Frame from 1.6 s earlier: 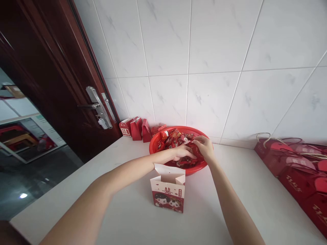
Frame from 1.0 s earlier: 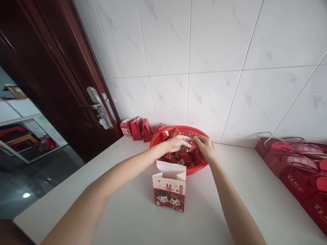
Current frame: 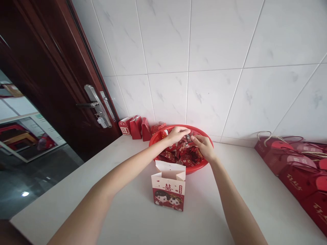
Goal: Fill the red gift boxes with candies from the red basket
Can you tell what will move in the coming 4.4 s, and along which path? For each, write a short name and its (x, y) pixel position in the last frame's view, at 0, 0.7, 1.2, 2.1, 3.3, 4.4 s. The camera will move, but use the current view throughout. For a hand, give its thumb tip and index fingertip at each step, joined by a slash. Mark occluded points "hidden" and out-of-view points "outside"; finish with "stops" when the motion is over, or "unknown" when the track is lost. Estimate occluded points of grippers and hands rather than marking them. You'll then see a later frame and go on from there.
left hand: (191, 132)/(190, 136) (170, 156)/(168, 146) (183, 138)/(183, 137) unknown
right hand: (190, 136)/(189, 142) (192, 138)/(194, 133) (193, 138)/(194, 135) (191, 138)/(192, 137) (197, 134)/(195, 134) (193, 134)/(193, 133)

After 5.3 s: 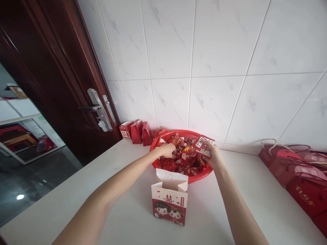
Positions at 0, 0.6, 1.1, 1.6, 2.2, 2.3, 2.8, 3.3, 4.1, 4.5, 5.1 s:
small red candy packet with white label: hidden (180, 142) (187, 142) (188, 143) (190, 146) (190, 146) (190, 147) (191, 147) (193, 144) stops
right hand: (201, 139)/(201, 140) (198, 139)/(198, 141) (197, 138)/(197, 140) (196, 139)/(196, 141) (194, 141)/(193, 141) (192, 145)/(193, 142) (193, 145)/(194, 142) (193, 146)/(194, 142) (196, 142)/(198, 140) stops

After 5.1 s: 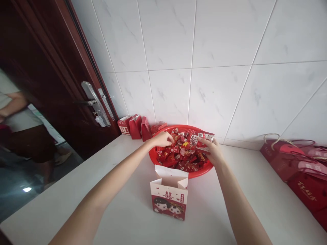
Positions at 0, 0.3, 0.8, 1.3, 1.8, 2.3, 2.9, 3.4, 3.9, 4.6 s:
red and white gift box with cartoon couple: (169, 195) (169, 195) (169, 195) (169, 195) (169, 195) (169, 195) (169, 195) (169, 195) (169, 195) (178, 197)
white and red candy packets: (205, 140) (206, 140) (207, 140) (216, 136) (223, 135) (218, 136) (220, 135) (217, 135) (212, 138) (208, 154)
small red candy packet with white label: (194, 140) (195, 139) (196, 138) (202, 136) (206, 135) (203, 137) (205, 137) (201, 135) (197, 141) (193, 172)
left hand: (169, 143)/(174, 145) (178, 156)/(180, 154) (182, 155)/(183, 151) (173, 151)/(178, 147) (179, 142)/(184, 143) (178, 133)/(183, 136) (188, 132)/(188, 130) (189, 129)/(185, 129) (183, 133)/(184, 130) (173, 192)/(178, 178)
right hand: (196, 137)/(199, 136) (197, 137)/(200, 135) (198, 137)/(201, 135) (206, 134)/(207, 132) (210, 132)/(212, 131) (207, 133)/(208, 132) (208, 133)/(208, 131) (207, 133)/(207, 131) (199, 138)/(199, 134) (193, 166)/(188, 149)

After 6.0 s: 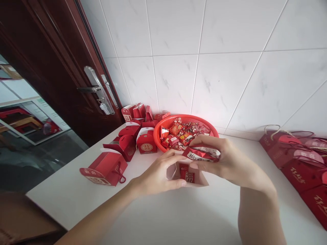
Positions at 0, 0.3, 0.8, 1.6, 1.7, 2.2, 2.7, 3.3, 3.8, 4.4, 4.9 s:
red and white gift box with cartoon couple: (188, 174) (188, 172) (188, 172) (186, 173) (186, 172) (180, 187) (183, 192) (172, 180) (173, 172) (197, 149) (202, 147)
white and red candy packets: (203, 154) (202, 153) (200, 158) (194, 169) (187, 168) (192, 197) (185, 185) (175, 180) hidden hidden hidden
left hand: (186, 183)/(191, 162) (186, 179)/(191, 157) (186, 179)/(191, 159) (187, 186)/(190, 157) (187, 184)/(189, 154) (177, 201)/(183, 166) (181, 199)/(178, 160) (176, 185)/(172, 150) (169, 169)/(161, 139) (189, 124)/(181, 102) (197, 124)/(197, 116)

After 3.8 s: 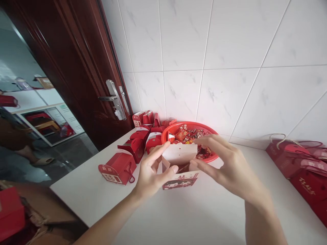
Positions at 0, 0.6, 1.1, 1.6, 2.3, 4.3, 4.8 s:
red and white gift box with cartoon couple: (180, 168) (201, 151) (205, 149) (209, 153) (209, 149) hidden hidden
left hand: (177, 167)/(170, 141) (194, 128)/(187, 110) (201, 128)/(201, 123) (202, 129)/(202, 128) (203, 128)/(202, 134) (206, 220)/(214, 228) (120, 149)/(124, 147)
right hand: (193, 161)/(191, 145) (211, 127)/(211, 135) (214, 129)/(211, 123) (218, 130)/(215, 127) (219, 127)/(216, 125) unknown

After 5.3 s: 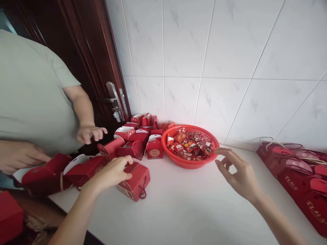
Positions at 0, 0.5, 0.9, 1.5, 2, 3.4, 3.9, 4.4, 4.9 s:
red gift box with cord handles: (133, 180) (186, 185) stops
dark red wrapped candy: hidden hidden hidden hidden hidden (190, 144) (192, 143) (195, 141) (197, 138)
left hand: (128, 174)/(131, 168) (175, 168)/(177, 172) (181, 180)/(181, 172) (182, 151)/(181, 153) (182, 160)/(188, 155) (196, 148)/(188, 147) (197, 143)/(193, 144) (194, 139)/(193, 140) (193, 136)/(191, 139)
right hand: (216, 160)/(213, 155) (186, 173)/(179, 172) (194, 191)/(201, 186) (202, 177)/(198, 165) (204, 149)/(203, 151) (194, 140)/(196, 143) (196, 139)/(198, 141) (199, 137)/(201, 139) (203, 135)/(205, 136)

